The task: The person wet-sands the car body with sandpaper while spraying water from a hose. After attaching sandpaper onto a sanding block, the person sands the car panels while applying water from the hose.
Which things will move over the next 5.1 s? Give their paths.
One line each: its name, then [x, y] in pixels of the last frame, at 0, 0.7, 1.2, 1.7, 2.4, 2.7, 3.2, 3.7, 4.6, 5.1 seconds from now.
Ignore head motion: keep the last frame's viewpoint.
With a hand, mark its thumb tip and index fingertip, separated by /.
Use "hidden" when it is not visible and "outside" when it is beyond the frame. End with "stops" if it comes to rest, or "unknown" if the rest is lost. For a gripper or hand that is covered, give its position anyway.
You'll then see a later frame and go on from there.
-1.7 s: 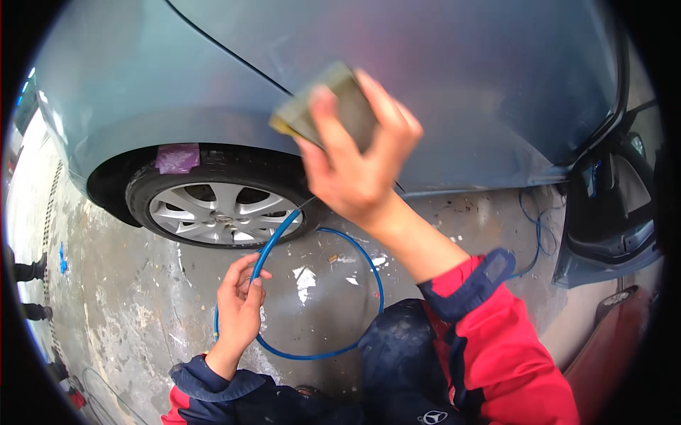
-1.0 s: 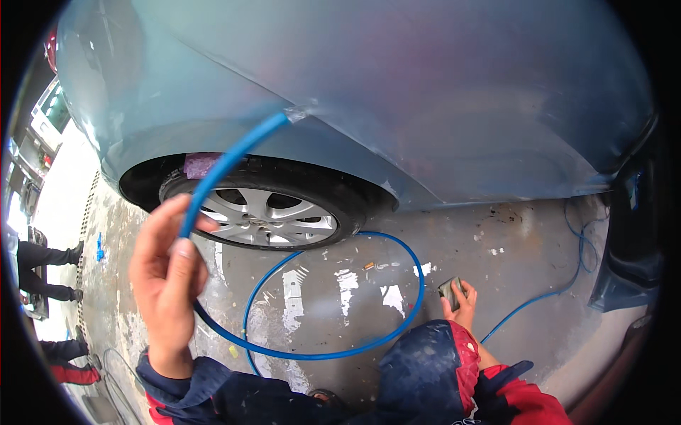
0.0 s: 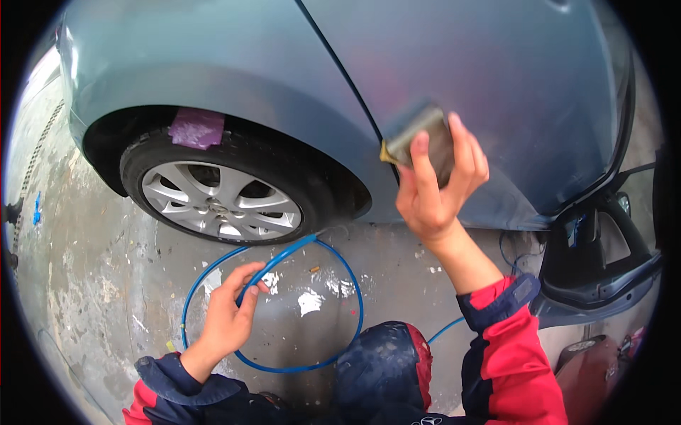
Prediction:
blue water hose: [261, 274] [249, 268] [256, 268] [254, 256] [75, 276] [173, 329] [265, 268] [190, 258] [159, 320] [321, 265]
olive-gray sanding block: [419, 140] [417, 150] [364, 48] [352, 4] [400, 285] [371, 305] [372, 306] [287, 330] [146, 339] [146, 339]
yellow and dark sandpaper sheet: hidden hidden hidden hidden hidden hidden hidden [386, 284] [230, 310] [452, 239]
left hand: [254, 291]/[262, 268] [243, 284]/[251, 263] [250, 281]/[258, 259] [251, 270]/[253, 249] [35, 124]/[49, 79] [164, 169]/[170, 116] [266, 276]/[269, 253] [191, 269]/[196, 244] [267, 288]/[273, 254] [313, 276]/[320, 263]
right hand: [401, 148]/[408, 120] [388, 158]/[404, 131] [364, 127]/[370, 80] [324, 68]/outside [390, 296]/[398, 276] [367, 312]/[371, 296] [366, 312]/[369, 298] [385, 270]/[381, 266] [231, 305]/[223, 289] [469, 255]/[449, 232]

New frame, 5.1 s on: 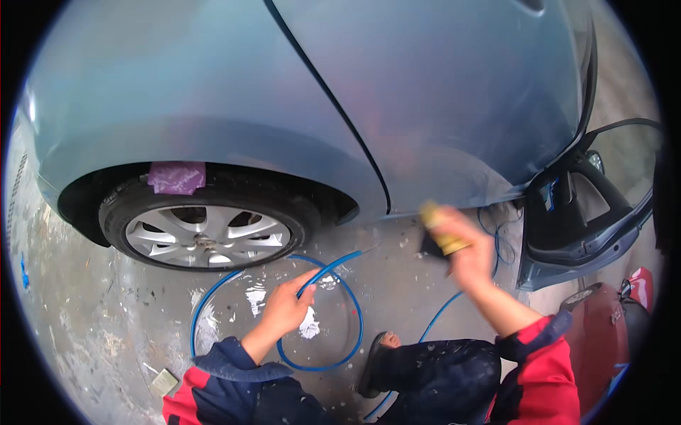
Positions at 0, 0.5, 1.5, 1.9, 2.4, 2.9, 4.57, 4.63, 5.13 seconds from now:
blue water hose: [317, 277] [335, 274] [281, 278] [136, 290] hidden [238, 213] [511, 201] [537, 215] [510, 209]
yellow and dark sandpaper sheet: [438, 232] [425, 135] [351, 43] [384, 86] [419, 163] [360, 130] [348, 153] [372, 166] [372, 191]
left hand: [313, 289]/[315, 275] [336, 284]/[332, 279] [280, 299]/[280, 281] [138, 317]/[132, 271] [35, 288]/[48, 186] [104, 245]/[110, 157] [82, 252]/[79, 146] [65, 266]/[66, 147] [60, 259]/[61, 153]
right hand: [457, 243]/[435, 226] [408, 143]/[382, 106] [330, 95]/[286, 7] [362, 120]/[324, 51] [397, 174]/[362, 149] [363, 167]/[331, 125] [362, 187]/[332, 153] [367, 186]/[341, 152] [362, 198]/[340, 180]

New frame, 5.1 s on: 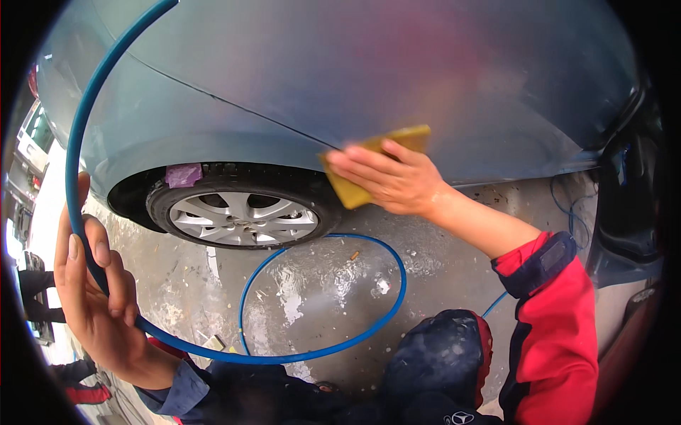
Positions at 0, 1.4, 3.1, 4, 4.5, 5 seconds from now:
blue water hose: [75, 207] [380, 265] [433, 261] [353, 261] [334, 252] [292, 286]
yellow and dark sandpaper sheet: [370, 164] [393, 282] [359, 254] [443, 231] [529, 189] [609, 59]
left hand: [69, 232]/[77, 183] [374, 272]/[378, 270] unknown
right hand: [363, 172]/[324, 155] [397, 269]/[387, 264] [365, 245]/[357, 249] [453, 228]/[457, 211] [545, 186]/[556, 173] [598, 74]/[592, 37]

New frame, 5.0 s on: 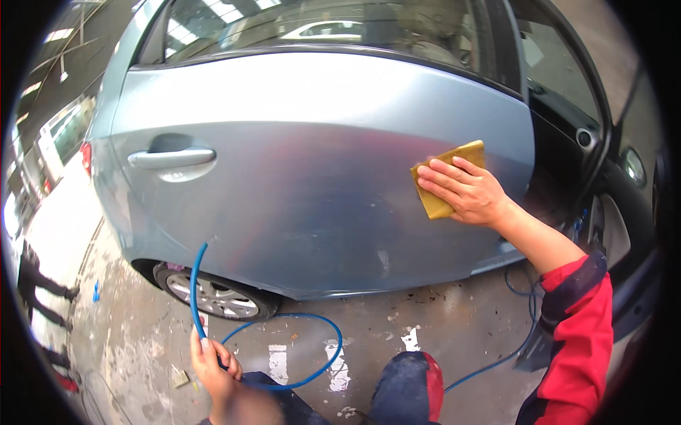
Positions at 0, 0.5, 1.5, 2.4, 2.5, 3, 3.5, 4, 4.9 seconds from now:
blue water hose: [196, 313] [187, 234] [159, 233] [226, 225] [241, 217] [246, 242] [219, 273] [211, 265] [228, 262]
yellow and dark sandpaper sheet: [447, 178] [437, 162] [261, 135] [450, 164] [396, 154] [380, 145] [396, 172] [397, 192] [348, 212]
left hand: [202, 338]/[199, 318] [189, 249]/[187, 218] [165, 249]/[165, 219] [236, 242]/[232, 207] [253, 238]/[246, 201] [261, 270]/[251, 228] [221, 291]/[214, 258] [206, 293]/[203, 258] [212, 291]/[210, 264]
right hand: [434, 199]/[405, 174] [418, 174]/[385, 151] [284, 157]/[246, 132] [440, 182]/[417, 153] [420, 179]/[393, 149] [400, 178]/[369, 145] [392, 196]/[358, 173] [379, 206]/[345, 186] [333, 228]/[298, 213]

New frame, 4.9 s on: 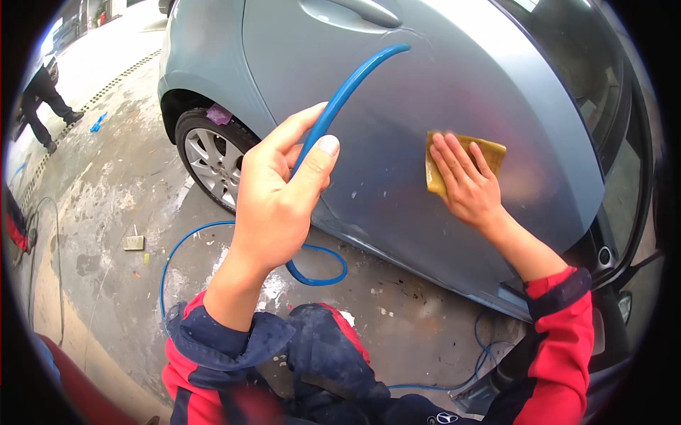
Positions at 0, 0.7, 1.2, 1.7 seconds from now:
blue water hose: [317, 133] [307, 120] [283, 106] [328, 130]
yellow and dark sandpaper sheet: [462, 164] [370, 127] [445, 158] [477, 165]
left hand: [332, 138]/[330, 112] [323, 128]/[321, 104] [290, 118]/[295, 90] [342, 146]/[336, 110]
right hand: [433, 170]/[419, 133] [376, 155]/[356, 117] [428, 179]/[412, 138] [449, 175]/[439, 135]

